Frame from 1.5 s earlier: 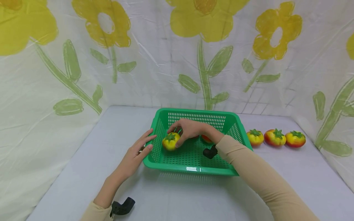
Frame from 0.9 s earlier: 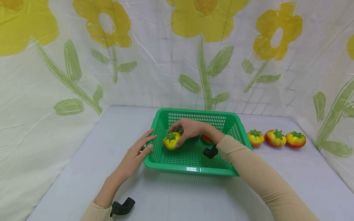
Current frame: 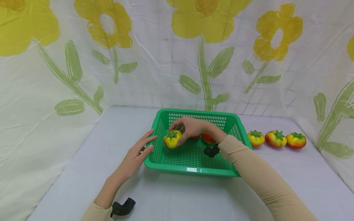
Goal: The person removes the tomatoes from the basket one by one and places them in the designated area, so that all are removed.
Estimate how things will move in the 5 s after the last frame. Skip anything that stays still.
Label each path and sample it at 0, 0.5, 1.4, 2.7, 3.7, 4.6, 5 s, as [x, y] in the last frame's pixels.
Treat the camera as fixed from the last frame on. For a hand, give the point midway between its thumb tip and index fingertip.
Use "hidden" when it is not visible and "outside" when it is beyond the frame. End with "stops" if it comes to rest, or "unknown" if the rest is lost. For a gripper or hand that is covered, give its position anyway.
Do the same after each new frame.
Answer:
yellow-red tomato with green stem: [173, 139] [172, 138] [181, 128] [221, 131] [240, 133] [251, 140] [261, 144]
right hand: [171, 138] [171, 137] [180, 127] [220, 130] [241, 132] [253, 139] [262, 143]

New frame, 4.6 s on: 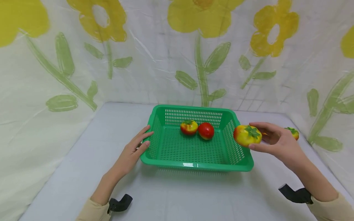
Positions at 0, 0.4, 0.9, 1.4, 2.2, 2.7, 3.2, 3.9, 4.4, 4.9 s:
yellow-red tomato with green stem: [247, 136] [257, 141] [273, 142] [275, 149] [260, 153] stops
right hand: [249, 135] [258, 139] [275, 142] [275, 147] [259, 152] [259, 152] [263, 151] [272, 148] stops

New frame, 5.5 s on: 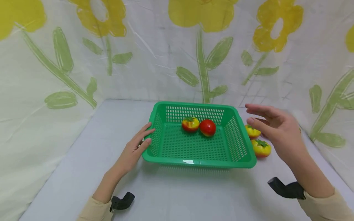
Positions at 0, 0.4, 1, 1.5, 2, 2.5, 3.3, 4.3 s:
yellow-red tomato with green stem: [191, 125] [191, 125] [191, 125] [191, 125] [189, 127] [186, 130] [186, 130] [187, 127]
right hand: [246, 114] [210, 95] [189, 108] [187, 114] [186, 122] [184, 127] [184, 129] [184, 126]

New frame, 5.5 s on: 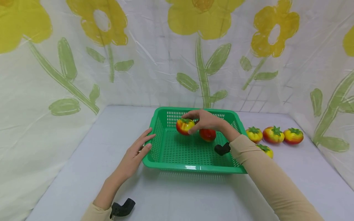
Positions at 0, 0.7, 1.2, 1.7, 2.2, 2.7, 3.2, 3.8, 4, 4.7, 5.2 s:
yellow-red tomato with green stem: [185, 126] [191, 118] [198, 119] [213, 122] [240, 128] [259, 138] [272, 140] [285, 147] [286, 147] [288, 151] [289, 154]
right hand: [183, 125] [187, 118] [195, 119] [210, 122] [237, 126] [257, 135] [271, 138] [283, 143] [284, 143] [287, 146] [286, 150]

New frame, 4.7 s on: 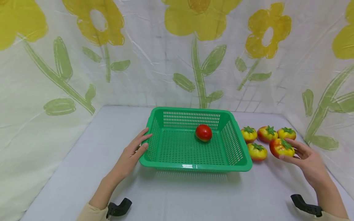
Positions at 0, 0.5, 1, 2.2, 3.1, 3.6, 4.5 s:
right hand: [280, 145] [279, 148] [276, 149] [278, 148] [284, 145] [286, 144] [271, 134]

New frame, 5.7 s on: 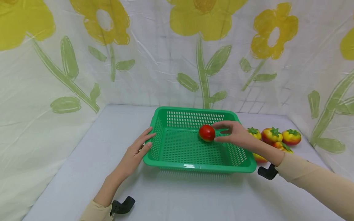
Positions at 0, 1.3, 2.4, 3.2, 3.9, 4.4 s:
red tomato: [207, 133] [207, 140] stops
right hand: [211, 133] [205, 135] [204, 140] [202, 139] stops

